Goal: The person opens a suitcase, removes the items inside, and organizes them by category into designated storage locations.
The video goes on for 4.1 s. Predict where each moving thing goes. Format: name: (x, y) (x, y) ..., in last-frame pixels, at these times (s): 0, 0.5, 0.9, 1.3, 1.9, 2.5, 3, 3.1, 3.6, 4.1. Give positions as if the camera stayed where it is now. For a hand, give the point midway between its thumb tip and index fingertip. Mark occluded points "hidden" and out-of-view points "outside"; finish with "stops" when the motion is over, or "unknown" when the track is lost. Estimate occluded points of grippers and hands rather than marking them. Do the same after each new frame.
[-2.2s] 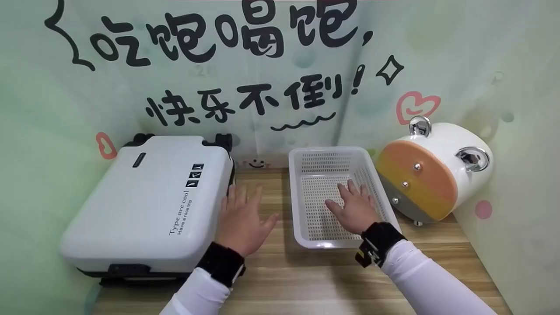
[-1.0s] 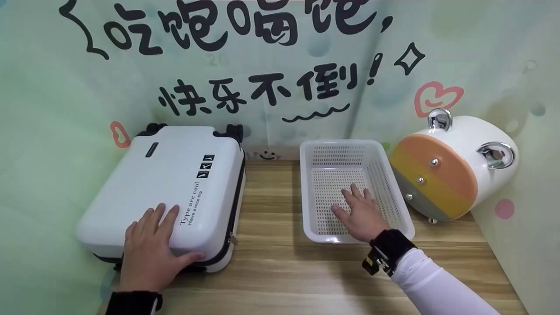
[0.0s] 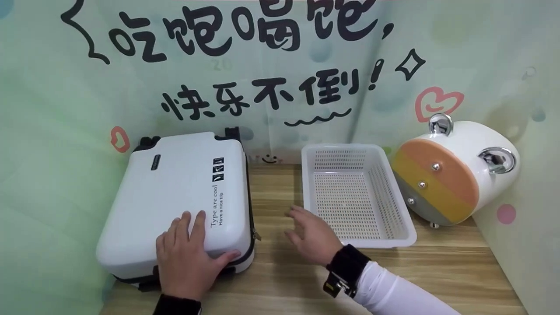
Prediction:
white hard-shell suitcase: (177, 203) (184, 206) (184, 206) (187, 207) (188, 208) (190, 210) (191, 210) (191, 211) (193, 211) (197, 212)
left hand: (219, 226) (219, 225) (212, 227) (216, 227) (215, 229) (218, 230) (221, 230) (221, 230) (226, 230) (231, 229)
right hand: (284, 216) (266, 228) (263, 229) (265, 229) (271, 244) (273, 252) (271, 255) (271, 256) (275, 254) (278, 254)

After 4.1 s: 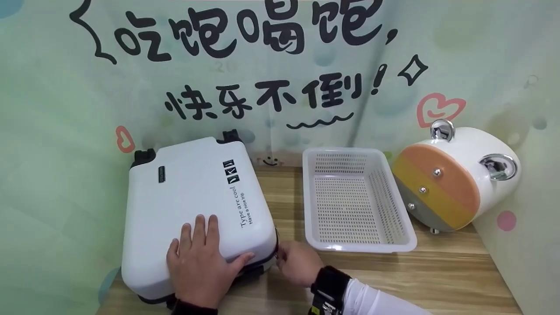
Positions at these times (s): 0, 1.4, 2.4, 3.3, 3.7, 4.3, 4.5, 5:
white hard-shell suitcase: (198, 213) (206, 211) (209, 211) (210, 210) (211, 206) stops
left hand: (231, 230) (203, 240) (222, 240) (215, 247) (227, 238) (209, 227) (207, 227) (215, 226)
right hand: (278, 257) (277, 249) (271, 245) (279, 229) stops

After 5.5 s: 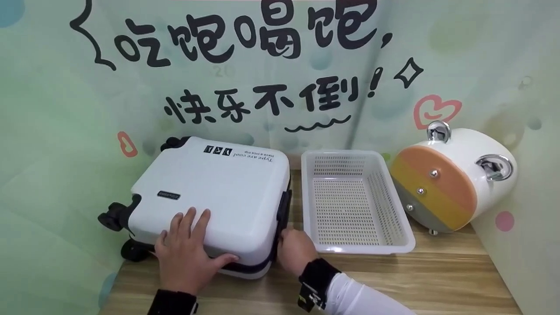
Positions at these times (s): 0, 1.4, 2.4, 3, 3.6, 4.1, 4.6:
left hand: (221, 227) (201, 219) (206, 219) (209, 217) (209, 218) (210, 218) (215, 215)
right hand: (278, 236) (280, 238) (282, 240) (283, 243) (285, 245) (285, 244) (286, 241)

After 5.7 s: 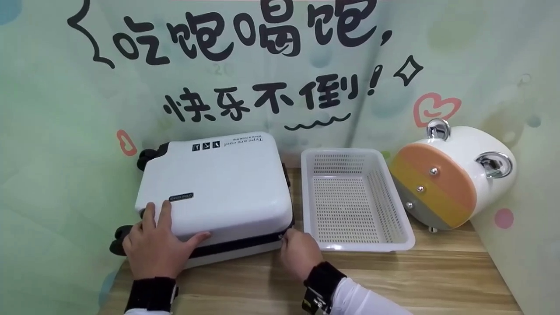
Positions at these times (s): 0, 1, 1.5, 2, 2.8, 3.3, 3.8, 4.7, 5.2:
left hand: (185, 211) (192, 217) (193, 221) (195, 223) (203, 225) (206, 227) (209, 228) (220, 228) (231, 235)

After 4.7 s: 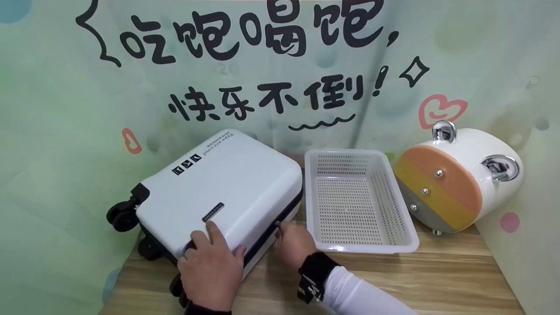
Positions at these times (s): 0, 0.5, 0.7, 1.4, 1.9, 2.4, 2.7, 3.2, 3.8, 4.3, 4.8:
left hand: (224, 227) (234, 234) (213, 232) (213, 232) (223, 228) (235, 225) (227, 225) (215, 226) (222, 220) (223, 218) (208, 217)

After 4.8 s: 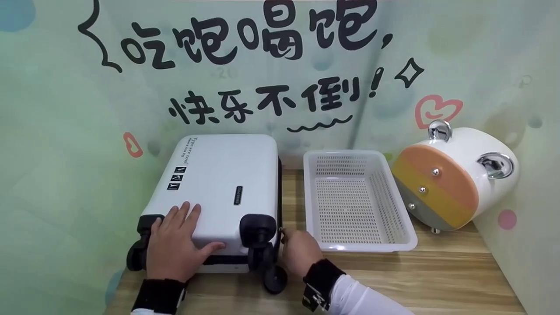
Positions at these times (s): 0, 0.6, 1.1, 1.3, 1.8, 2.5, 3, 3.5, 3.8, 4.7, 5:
left hand: (209, 218) (213, 218) (214, 218) (215, 217) (201, 215) (197, 217) (201, 218) (205, 218) (206, 219) stops
right hand: (282, 233) (285, 233) (286, 237) (285, 241) (287, 236) (286, 240) (286, 243) stops

